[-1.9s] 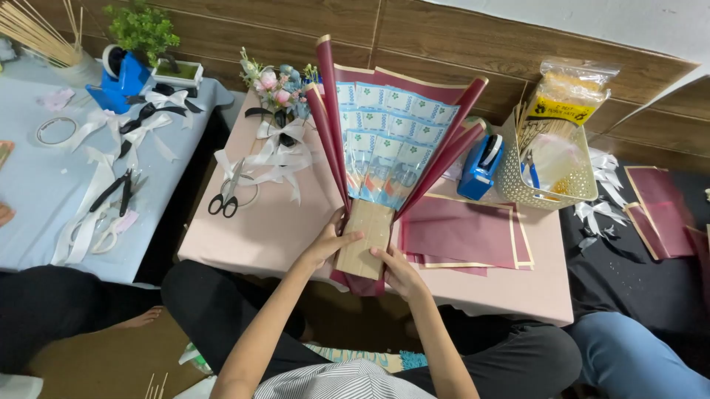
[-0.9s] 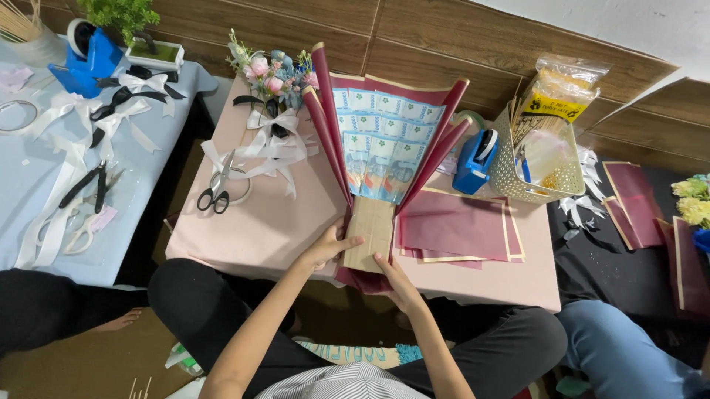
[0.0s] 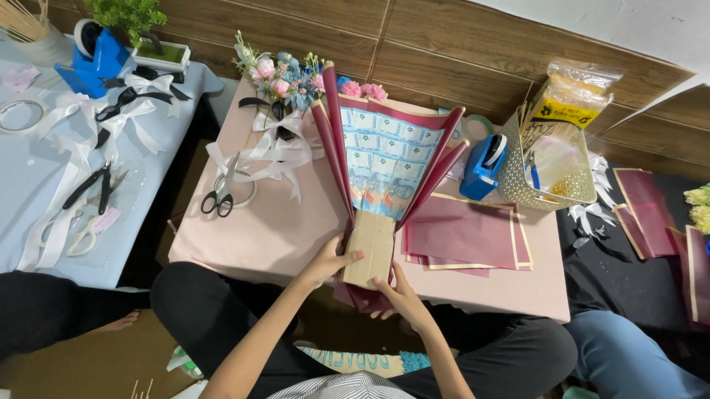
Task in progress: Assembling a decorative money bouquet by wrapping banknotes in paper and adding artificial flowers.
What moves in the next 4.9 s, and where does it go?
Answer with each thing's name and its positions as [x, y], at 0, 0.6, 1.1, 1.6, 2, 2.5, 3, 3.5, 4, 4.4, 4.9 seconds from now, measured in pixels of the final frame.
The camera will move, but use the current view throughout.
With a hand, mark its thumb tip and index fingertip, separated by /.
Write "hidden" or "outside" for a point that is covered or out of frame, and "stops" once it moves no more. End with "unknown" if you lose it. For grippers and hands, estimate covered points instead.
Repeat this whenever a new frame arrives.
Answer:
money bouquet in maroon paper: [380, 186] [360, 202] [364, 211] [368, 212] [369, 183] [306, 167] [380, 168] [423, 193] [420, 197] [422, 186] [422, 186]
left hand: [364, 252]/[354, 234] [347, 245]/[332, 232] [352, 252]/[336, 251] [358, 252]/[344, 237] [359, 243]/[345, 221] [300, 216]/[283, 198] [365, 216]/[353, 196] [417, 224]/[396, 213] [401, 229]/[386, 222] [323, 212]/[326, 197] [308, 214]/[306, 202]
right hand: [373, 279]/[385, 256] [375, 262]/[382, 250] [375, 270]/[385, 257] [379, 262]/[385, 256] [376, 259]/[384, 239] [323, 236]/[332, 219] [379, 238]/[390, 219] [426, 246]/[430, 234] [424, 243]/[438, 234] [435, 237]/[446, 227] [341, 138]/[342, 139]

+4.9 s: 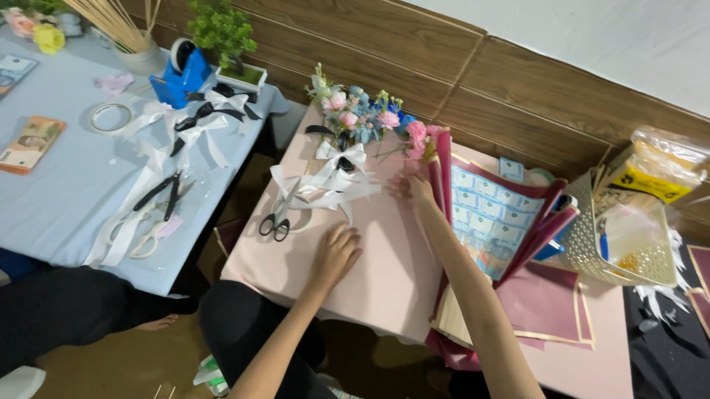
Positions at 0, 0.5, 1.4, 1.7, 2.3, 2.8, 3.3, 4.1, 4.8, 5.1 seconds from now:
round pink carnation: [416, 131] [416, 131] [410, 125] [410, 125] [404, 116] [424, 221] [389, 203] [380, 191] stops
pink carnation with long curved stem: [430, 129] [430, 129] [430, 129] [430, 129] [430, 129] [430, 129] [430, 129] [430, 129] [411, 112] [400, 144]
right hand: [399, 173]/[400, 173] [395, 167]/[397, 166] [398, 144]/[411, 146] [397, 138]/[411, 132] [396, 141]/[400, 124] [424, 241]/[426, 231] [393, 219]/[390, 215] [408, 182]/[409, 176] [407, 185]/[403, 178] [397, 221]/[393, 216]

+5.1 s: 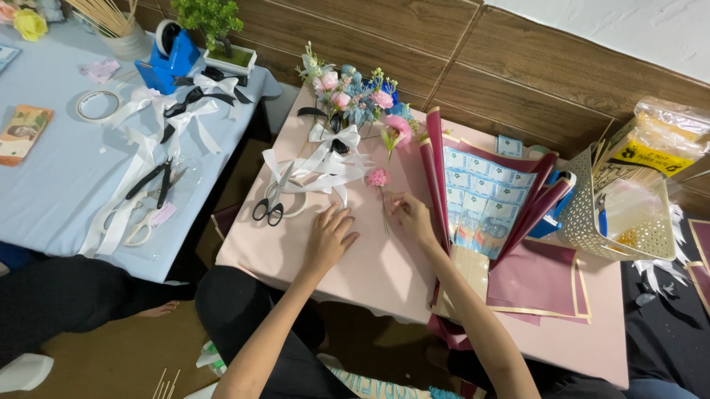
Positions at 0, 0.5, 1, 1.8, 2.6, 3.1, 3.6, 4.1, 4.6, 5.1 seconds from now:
round pink carnation: [376, 177] [376, 177] [379, 149] stops
pink carnation with long curved stem: [397, 130] [344, 183] [351, 172] [351, 172] [351, 172] [351, 172] [351, 172] [351, 172] [337, 165] [335, 172]
pink carnation with green leaves: hidden hidden hidden [431, 127] [427, 130] [425, 119] [417, 118] [400, 122] [366, 167] [363, 175]
left hand: [359, 235]/[353, 221] [357, 235]/[353, 221] [355, 232]/[356, 214] [354, 221]/[357, 210] [356, 220]/[356, 210] [357, 220]/[356, 209] [358, 222]/[355, 207] [357, 221]/[354, 206] [343, 210]/[342, 201] [338, 207]/[340, 200]
right hand: [394, 207]/[390, 203] [380, 249]/[371, 241] [399, 179]/[391, 178] [427, 148]/[436, 145] [401, 144]/[399, 133] [414, 143]/[412, 135] [414, 159]/[411, 150] [404, 164]/[407, 156] [368, 205]/[362, 201] [390, 189]/[389, 186]

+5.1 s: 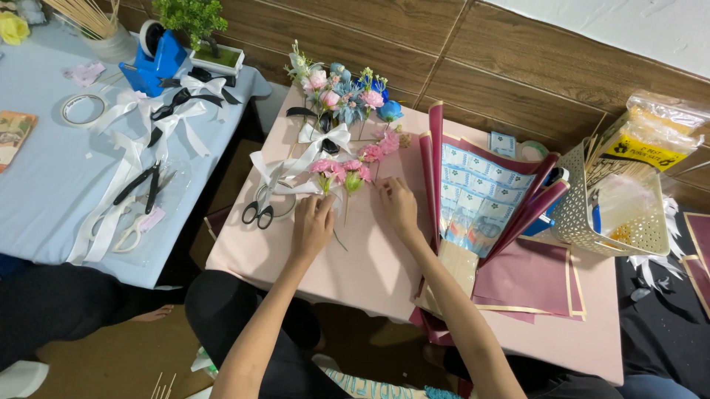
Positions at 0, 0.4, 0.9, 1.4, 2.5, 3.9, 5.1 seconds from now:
round pink carnation: [372, 153] [376, 154] [383, 169] [410, 206] [417, 213] [418, 208] [438, 220]
left hand: [329, 209]/[331, 202] [336, 210]/[330, 196] [337, 209]/[339, 197] [403, 220]/[398, 212] [421, 232]/[419, 230] [419, 222]/[420, 223] [434, 230]/[435, 225]
right hand: [382, 189]/[381, 187] [382, 186]/[385, 189] [372, 211]/[374, 208] [400, 244]/[404, 242] [409, 249]/[411, 247] [411, 244]/[414, 248] [426, 239]/[425, 238]

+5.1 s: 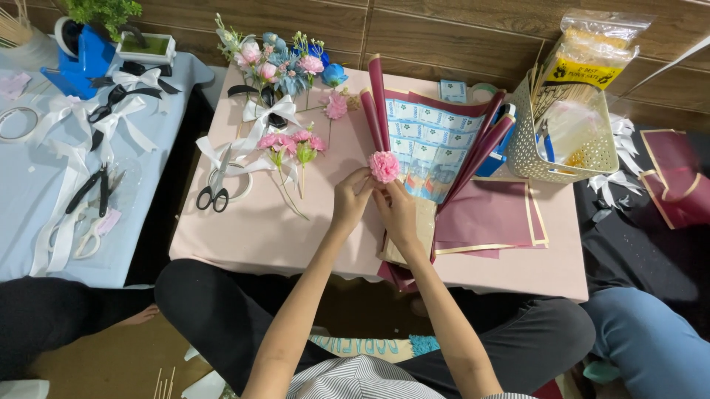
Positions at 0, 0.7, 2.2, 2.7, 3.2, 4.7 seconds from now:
money bouquet in maroon paper: [423, 175] [423, 176] [427, 125] [420, 122] [415, 127] [395, 167]
round pink carnation: [384, 167] [403, 168] [441, 114] [434, 112] [446, 94] [337, 164]
left hand: [379, 176]/[380, 172] [394, 177]/[385, 144] [409, 201]/[397, 180] [399, 195]/[387, 169] [395, 194]/[386, 173] [376, 191]/[365, 188]
right hand: [377, 188]/[376, 188] [396, 179]/[394, 172] [437, 126]/[438, 119] [431, 123]/[431, 118] [440, 115]/[443, 109] [430, 192]/[434, 183]

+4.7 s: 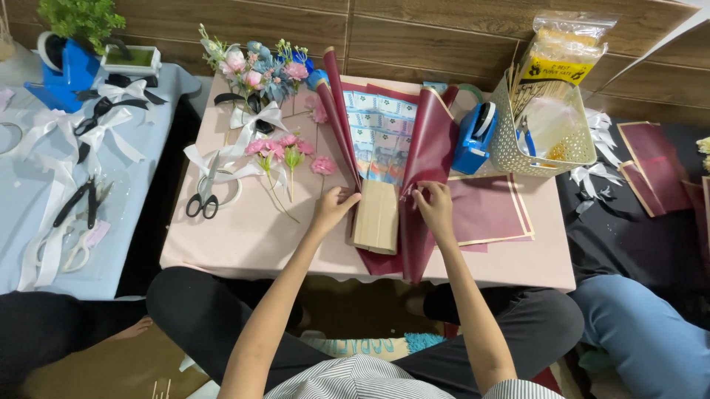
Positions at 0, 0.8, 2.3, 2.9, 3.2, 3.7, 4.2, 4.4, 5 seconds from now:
money bouquet in maroon paper: [379, 168] [361, 119] [377, 129] [365, 124] [364, 121] [357, 117] [362, 130] stops
left hand: [362, 193]/[351, 191] [360, 191]/[352, 164] [369, 207]/[358, 182] [362, 205]/[349, 178] [360, 205]/[352, 185] [358, 199]/[354, 181] [353, 196]/[351, 186] [355, 196]/[353, 190] [359, 203]/[356, 190]
right hand: [414, 192]/[418, 182] [435, 176]/[456, 154] [408, 178]/[390, 175] [407, 186]/[404, 173] [418, 187]/[428, 169] [419, 184]/[414, 172] [409, 205]/[403, 195] [406, 201]/[398, 194] [395, 193]/[410, 175]

